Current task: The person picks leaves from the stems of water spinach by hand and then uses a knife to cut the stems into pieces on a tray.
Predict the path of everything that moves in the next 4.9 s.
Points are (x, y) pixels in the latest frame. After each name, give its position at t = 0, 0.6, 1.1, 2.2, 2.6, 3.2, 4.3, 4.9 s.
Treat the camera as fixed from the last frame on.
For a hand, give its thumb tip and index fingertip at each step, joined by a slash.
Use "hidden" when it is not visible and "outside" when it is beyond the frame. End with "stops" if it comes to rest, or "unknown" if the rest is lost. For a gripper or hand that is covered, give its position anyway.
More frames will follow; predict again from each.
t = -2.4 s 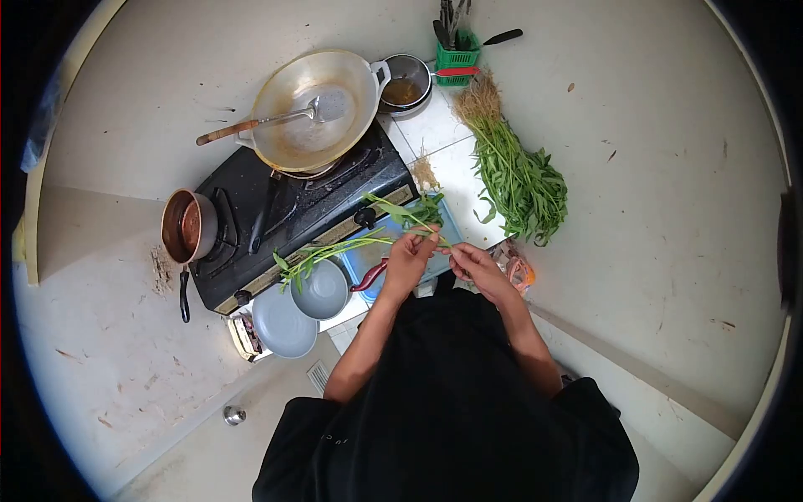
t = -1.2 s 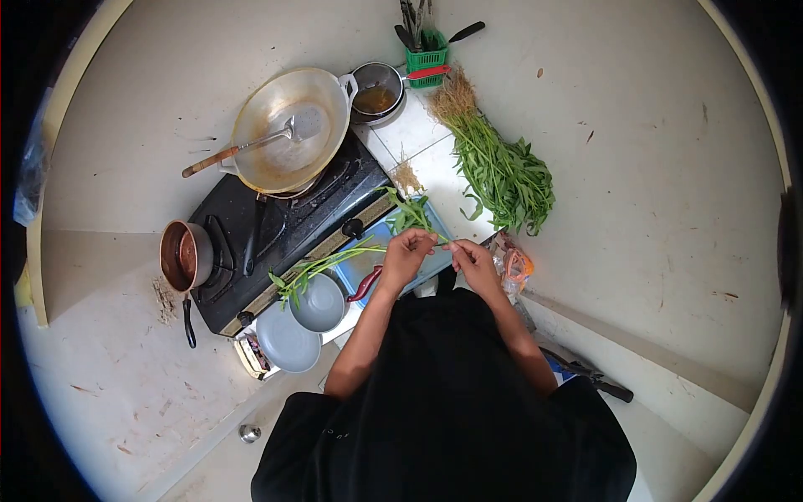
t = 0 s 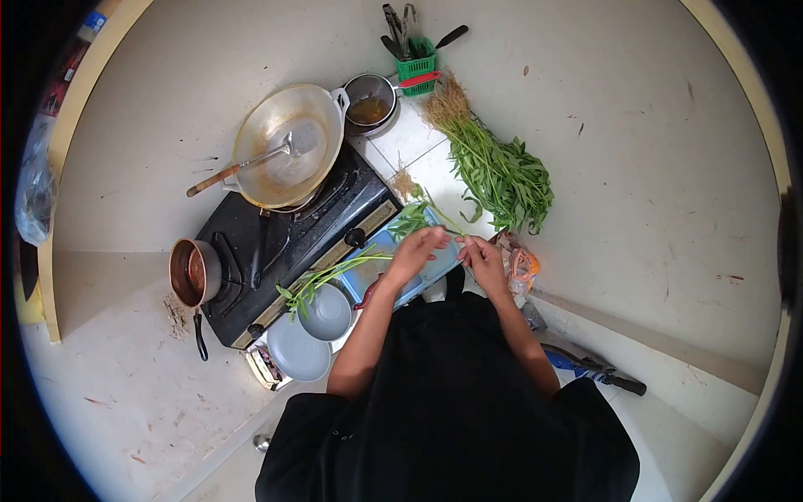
water spinach stalk: (444, 220) (437, 234) (440, 228) (440, 243) (439, 244) (442, 245) (441, 246) (434, 249)
left hand: (439, 229)/(443, 239) (444, 241)/(443, 239) (415, 228)/(405, 234) (436, 226)/(418, 220) (438, 229)/(431, 222) (429, 245)/(429, 232) (415, 230)/(423, 218) (422, 231)/(417, 231)
right hand: (466, 236)/(455, 237) (452, 244)/(446, 250) (461, 247)/(454, 252) (454, 256)/(453, 253) (449, 258)/(448, 253) (451, 249)/(447, 253) (454, 257)/(449, 254) (452, 266)/(451, 261)

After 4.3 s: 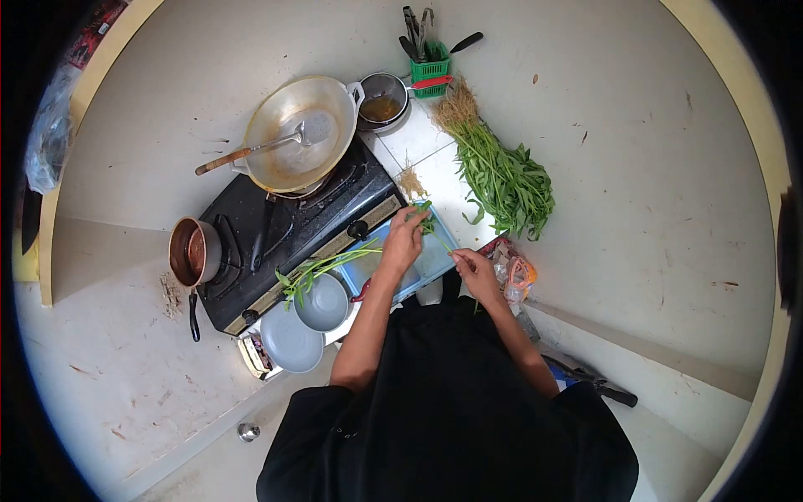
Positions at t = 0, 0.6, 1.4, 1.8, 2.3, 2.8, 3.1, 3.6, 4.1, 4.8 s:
left hand: (418, 225)/(427, 214) (425, 226)/(420, 227) (386, 209)/(382, 211) (412, 214)/(409, 207) (422, 233)/(426, 225) (431, 246)/(436, 235) (429, 251)/(433, 238) (431, 250)/(433, 233) (415, 218)/(417, 206) (437, 243)/(437, 239)
right hand: (454, 254)/(450, 251) (452, 262)/(452, 258) (462, 264)/(459, 262) (471, 256)/(464, 254) (471, 252)/(465, 252) (465, 248)/(468, 237) (452, 249)/(454, 247) (451, 250)/(456, 252) (472, 232)/(473, 239) (466, 234)/(465, 241)

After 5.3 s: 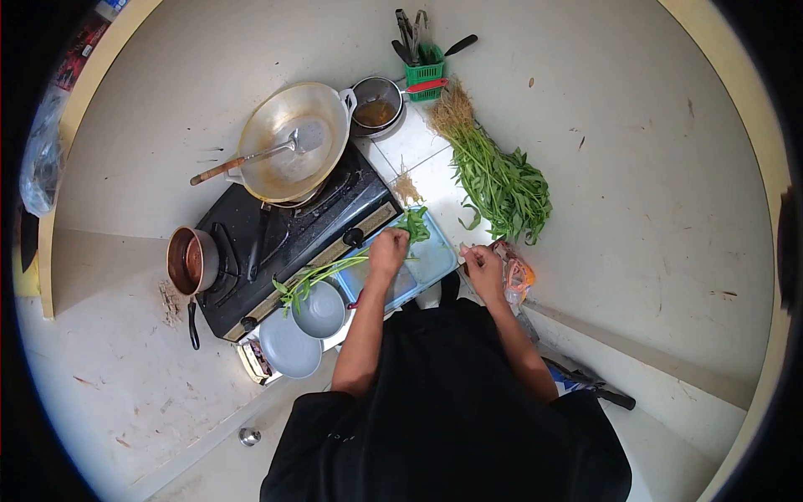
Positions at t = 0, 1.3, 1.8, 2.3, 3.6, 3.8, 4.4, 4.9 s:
water spinach stalk: (447, 248) (375, 307) (355, 304) (322, 277) (330, 270) stops
water spinach stalk: (327, 267) (316, 276) (310, 260) (334, 211) (457, 225) (459, 225) (454, 227) (442, 233)
left hand: (404, 234)/(402, 236) (360, 309)/(362, 308) (342, 309)/(346, 306) (304, 281)/(305, 279) (422, 268)/(420, 262) (421, 268)/(419, 261) (444, 255)/(438, 242) (439, 249)/(437, 248)
right hand: (462, 246)/(464, 253) (369, 273)/(366, 262) (374, 261)/(368, 255) (384, 260)/(380, 254) (442, 244)/(440, 238) (439, 245)/(439, 241) (438, 256)/(443, 251) (446, 256)/(449, 254)

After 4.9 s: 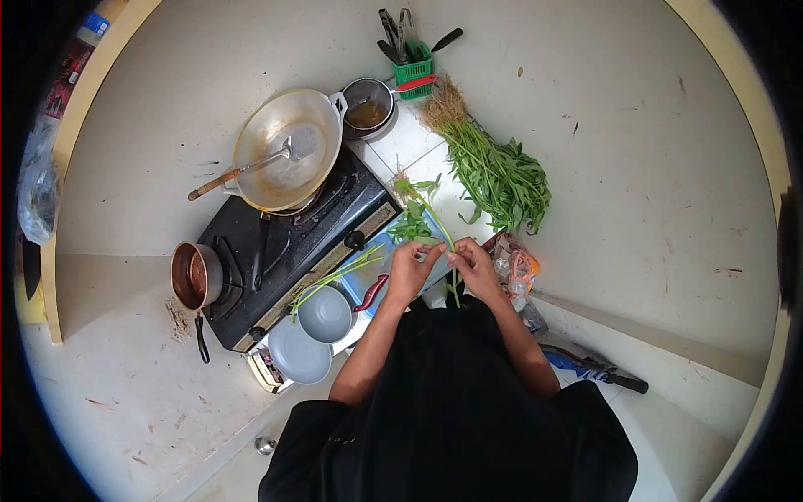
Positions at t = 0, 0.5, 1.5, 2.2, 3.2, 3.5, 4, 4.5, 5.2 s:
water spinach stalk: (442, 230) (442, 230) (440, 232) (433, 224) (431, 240) (428, 242) (423, 241) (434, 237) (437, 236)
left hand: (440, 246)/(438, 244) (439, 243)/(430, 245) (418, 221)/(407, 214) (430, 232)/(430, 225) (422, 246)/(419, 238) (421, 246)/(416, 241) (415, 238)/(410, 236) (399, 229)/(399, 224) (398, 225)/(402, 218)
right hand: (448, 252)/(451, 249) (450, 250)/(451, 249) (449, 254)/(452, 251) (438, 256)/(438, 256) (443, 265)/(446, 262) (441, 267)/(445, 264) (435, 259)/(439, 257) (449, 260)/(447, 260) (455, 256)/(451, 257)

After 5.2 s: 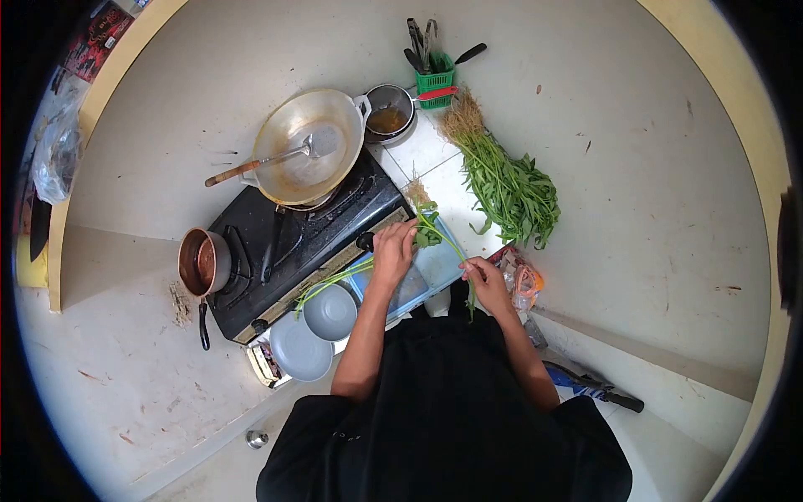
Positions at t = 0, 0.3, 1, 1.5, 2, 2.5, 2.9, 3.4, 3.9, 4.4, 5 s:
water spinach stalk: (449, 242) (449, 252) (473, 243) (463, 240) (456, 243) (440, 254) (455, 250) (453, 245) (439, 247) (431, 251) (434, 255)
left hand: (412, 228)/(416, 222) (412, 226)/(415, 223) (402, 217)/(404, 211) (433, 226)/(431, 214) (413, 218)/(415, 216) (402, 217)/(403, 215) (401, 212)/(401, 210) (418, 220)/(423, 210) (414, 222)/(421, 221) (422, 248)/(421, 247) (429, 251)/(424, 244)
right hand: (465, 262)/(460, 264) (468, 265)/(463, 266) (486, 265)/(478, 268) (479, 263)/(472, 266) (474, 263)/(468, 267) (458, 271)/(453, 275) (472, 278)/(467, 276) (469, 274)/(472, 270) (452, 273)/(451, 271) (434, 249)/(430, 258) (437, 254)/(436, 262)

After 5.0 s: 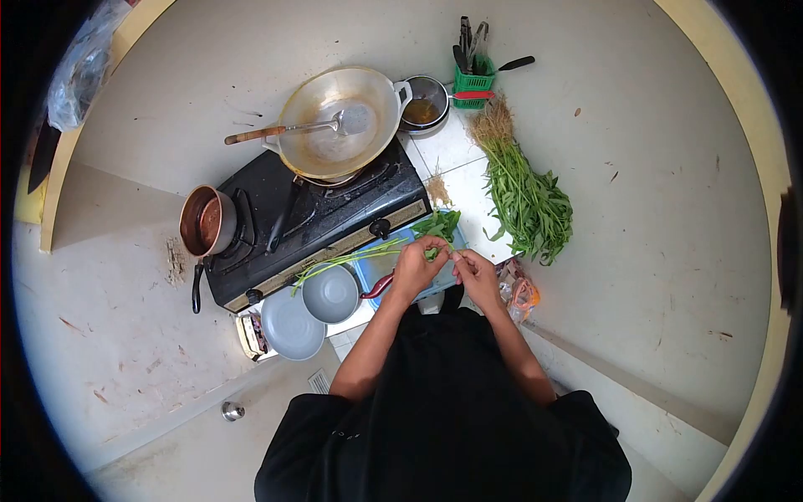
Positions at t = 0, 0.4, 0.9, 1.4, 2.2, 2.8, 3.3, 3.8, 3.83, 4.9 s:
water spinach stalk: (450, 254) (451, 254) (472, 250) (463, 251) (459, 260) (444, 258) (402, 272) (346, 271) (344, 272) (342, 260)
left hand: (447, 248)/(442, 241) (442, 244)/(440, 235) (443, 212)/(442, 204) (455, 246)/(456, 238) (424, 223)/(424, 219) (434, 250)/(439, 255) (399, 270)/(401, 269) (288, 275)/(294, 279) (285, 277)/(291, 280) (282, 279)/(284, 281)
right hand: (454, 253)/(450, 261) (459, 255)/(454, 262) (478, 254)/(467, 256) (472, 255)/(462, 257) (470, 263)/(461, 263) (452, 267)/(453, 251) (414, 286)/(412, 261) (404, 274)/(405, 268) (403, 274)/(404, 267) (410, 249)/(410, 232)

